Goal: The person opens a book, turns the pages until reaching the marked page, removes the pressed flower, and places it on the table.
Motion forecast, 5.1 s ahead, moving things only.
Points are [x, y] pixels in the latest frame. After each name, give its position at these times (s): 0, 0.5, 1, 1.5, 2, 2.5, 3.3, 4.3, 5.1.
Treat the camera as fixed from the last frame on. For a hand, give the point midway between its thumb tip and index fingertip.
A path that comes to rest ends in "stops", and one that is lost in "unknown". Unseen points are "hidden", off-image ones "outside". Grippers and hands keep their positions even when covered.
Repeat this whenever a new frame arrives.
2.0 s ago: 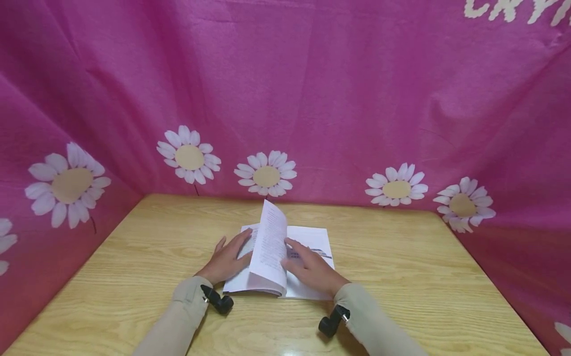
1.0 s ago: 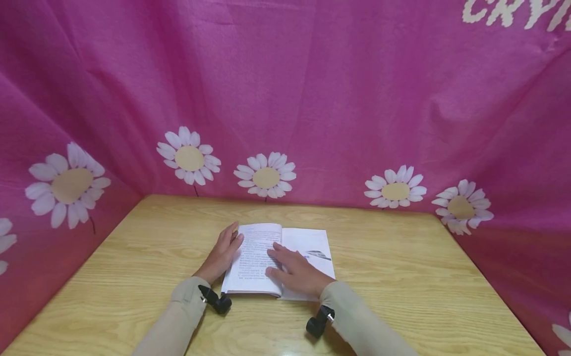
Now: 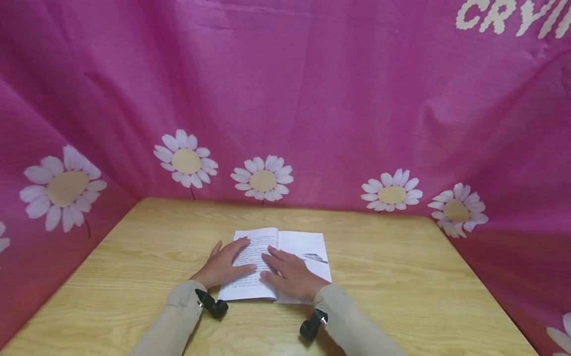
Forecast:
right hand: [267, 260] [293, 245] [310, 251] [312, 251] [312, 253] [311, 252] [323, 244] [309, 246] [278, 253]

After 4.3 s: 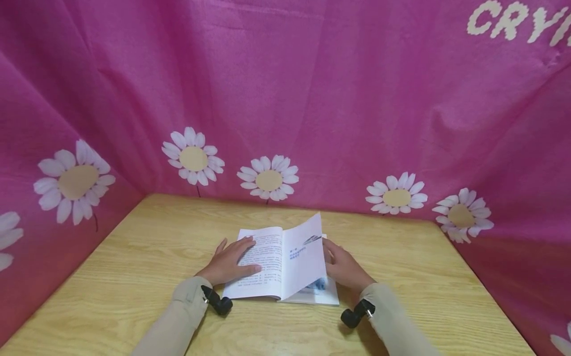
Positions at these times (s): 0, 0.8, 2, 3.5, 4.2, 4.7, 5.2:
right hand: [314, 246] [283, 252] [267, 262] [291, 254] [313, 254] stops

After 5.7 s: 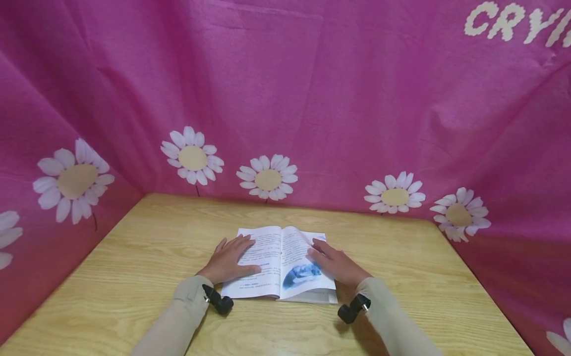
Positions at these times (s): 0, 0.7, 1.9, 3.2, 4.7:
left hand: [263, 251] [263, 251] [248, 226] [262, 244] [262, 246]
right hand: [312, 242] [319, 246] [282, 247] [269, 256] [311, 256]

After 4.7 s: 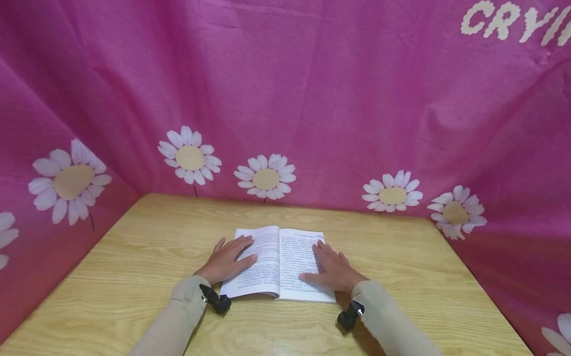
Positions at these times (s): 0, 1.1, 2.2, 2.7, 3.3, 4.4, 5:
left hand: [261, 245] [261, 245] [260, 242] [246, 226] [246, 225] [258, 241] [260, 245]
right hand: [310, 255] [310, 248] [310, 244] [283, 245] [269, 253] stops

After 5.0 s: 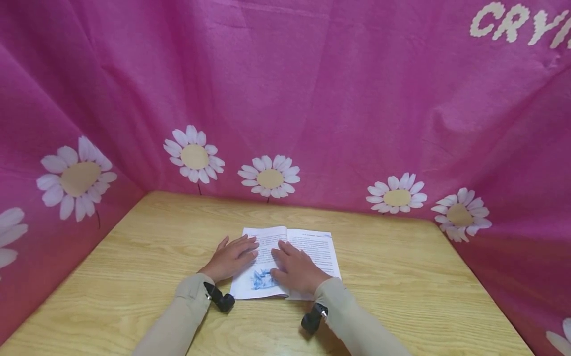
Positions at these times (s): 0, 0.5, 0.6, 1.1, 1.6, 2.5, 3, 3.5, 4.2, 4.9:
right hand: [275, 256] [309, 245] [315, 246] [319, 250] [318, 251] [319, 240] [323, 232] [309, 233] [276, 241] [258, 257]

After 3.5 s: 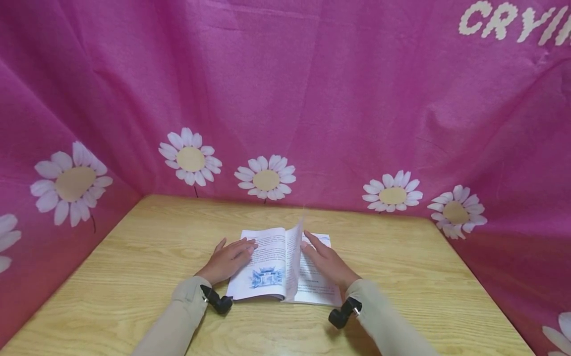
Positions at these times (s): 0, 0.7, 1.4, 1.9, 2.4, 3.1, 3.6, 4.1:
left hand: [260, 244] [251, 232] [247, 228] [253, 234] [255, 236] [258, 238] [264, 252] unknown
right hand: [306, 234] [272, 241] [255, 258] [254, 258] [259, 251] [311, 244] [316, 248] unknown

